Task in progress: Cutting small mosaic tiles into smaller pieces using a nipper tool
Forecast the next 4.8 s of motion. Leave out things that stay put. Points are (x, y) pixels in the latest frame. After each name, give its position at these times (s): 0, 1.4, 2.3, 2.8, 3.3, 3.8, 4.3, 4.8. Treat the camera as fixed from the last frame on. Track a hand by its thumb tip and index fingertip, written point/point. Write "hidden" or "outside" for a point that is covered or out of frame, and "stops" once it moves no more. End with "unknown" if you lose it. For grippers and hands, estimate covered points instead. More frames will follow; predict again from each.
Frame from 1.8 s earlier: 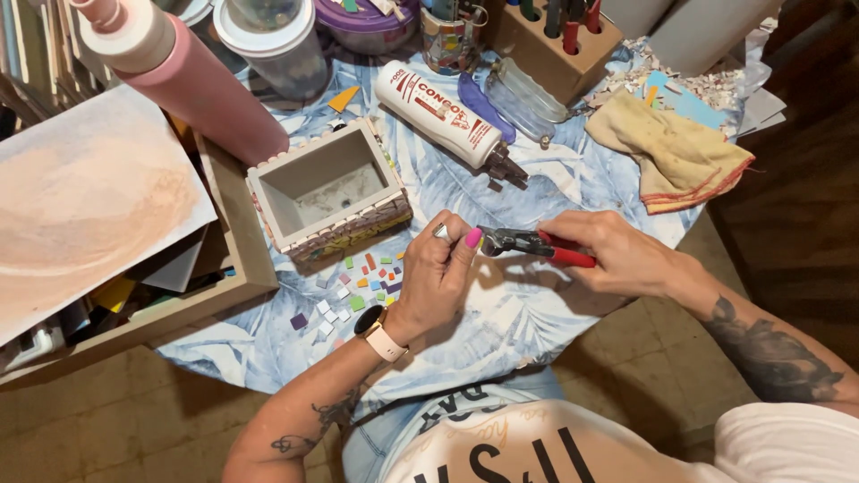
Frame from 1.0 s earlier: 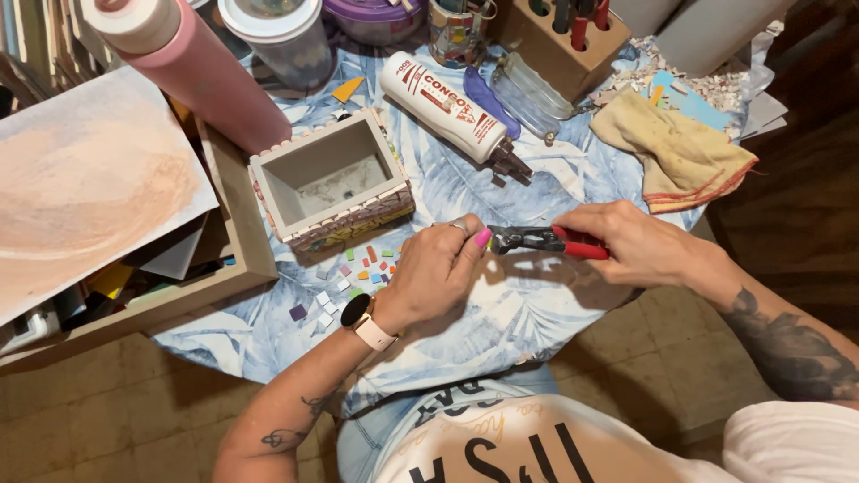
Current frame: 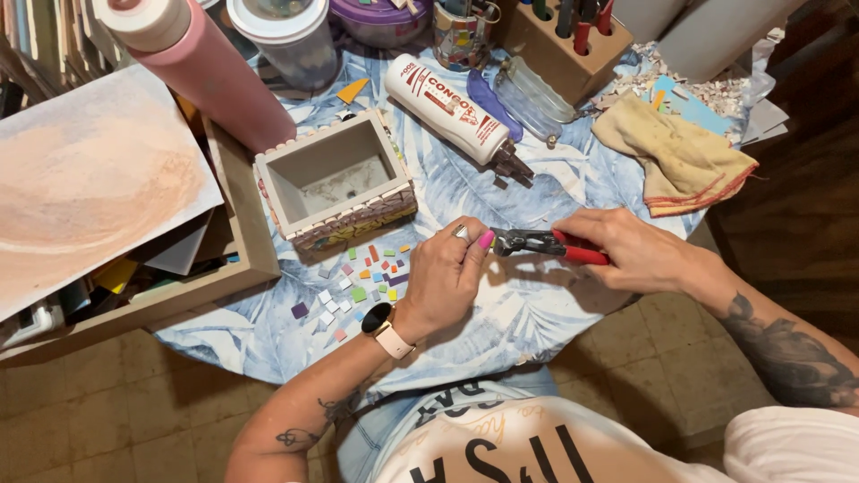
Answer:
red-handled tile nippers: (550, 246) (552, 241) (551, 251) (550, 253) (554, 255) (559, 240) (547, 234) (537, 234)
small yellow mosaic tile: (493, 244) hidden hidden hidden hidden (501, 266) (493, 257) (486, 258)
left hand: (485, 231)/(484, 257) (483, 237)/(483, 261) (488, 238)/(483, 259) (484, 239)/(484, 266) (489, 242)/(487, 262) (490, 258)/(499, 286) (479, 254)/(499, 278) (468, 257)/(488, 277)
right hand: (582, 266)/(555, 240) (574, 268)/(553, 237) (578, 275)/(549, 241) (576, 277)/(552, 253) (577, 276)/(557, 253) (507, 278)/(521, 246) (488, 266)/(506, 240) (486, 265)/(500, 237)

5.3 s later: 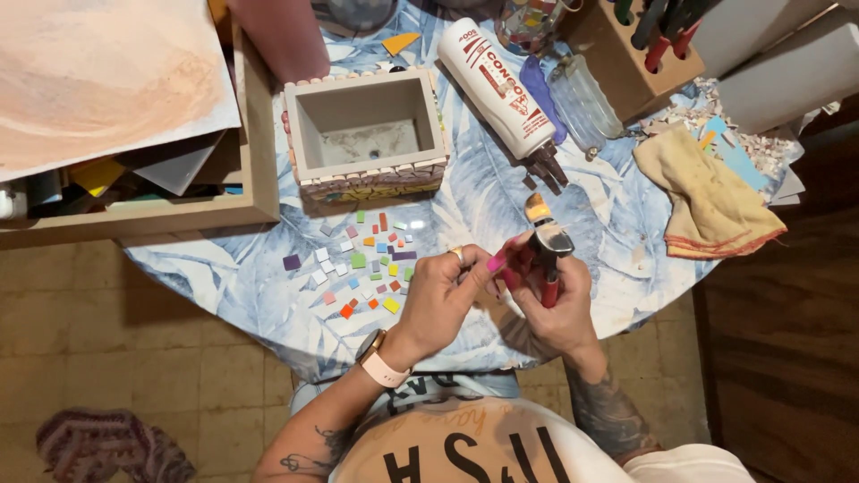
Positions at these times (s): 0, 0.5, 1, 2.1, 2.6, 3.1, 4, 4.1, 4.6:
red-handled tile nippers: (548, 250) (556, 268) (555, 278) (574, 285) (584, 284) (582, 287) (582, 292) stops
small yellow mosaic tile: (503, 262) (499, 266) (501, 272) hidden hidden hidden (536, 284) stops
left hand: (501, 256)/(503, 288) (490, 252)/(485, 278) (497, 259)/(488, 284) (521, 266)/(503, 295) (532, 264)/(513, 293) (533, 266)/(516, 288) (535, 275)/(521, 297) stops
right hand: (507, 276)/(516, 246) (575, 287)/(557, 258) (580, 299)/(555, 263) (595, 308)/(580, 287) (611, 304)/(595, 291) (602, 311)/(579, 272) (601, 323)/(578, 282) stops

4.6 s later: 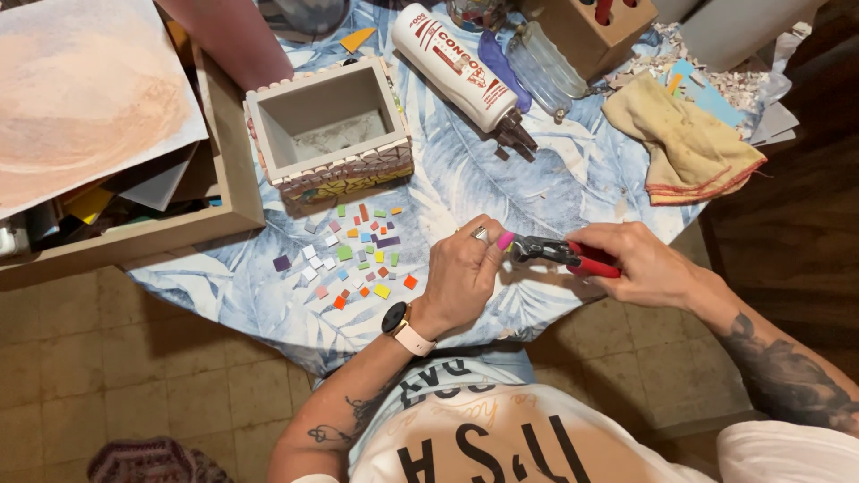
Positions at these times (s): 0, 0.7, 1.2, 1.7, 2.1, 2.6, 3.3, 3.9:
red-handled tile nippers: (566, 254) (564, 255) (559, 225) (520, 221) (524, 219) (525, 228) (531, 203) (528, 200)
small yellow mosaic tile: (510, 248) (485, 251) (465, 252) (452, 246) (460, 243) hidden hidden hidden
left hand: (506, 236)/(500, 263) (501, 237)/(493, 261) (457, 238)/(467, 265) (408, 247)/(444, 268) (417, 251)/(458, 255) (429, 261)/(434, 276) (349, 269)/(336, 278) (312, 270)/(312, 284)
right hand: (586, 281)/(559, 246) (584, 282)/(563, 257) (487, 263)/(507, 231) (455, 264)/(474, 232) (460, 250)/(478, 226) (472, 263)/(487, 231) (485, 241)/(497, 213) (484, 239)/(495, 212)

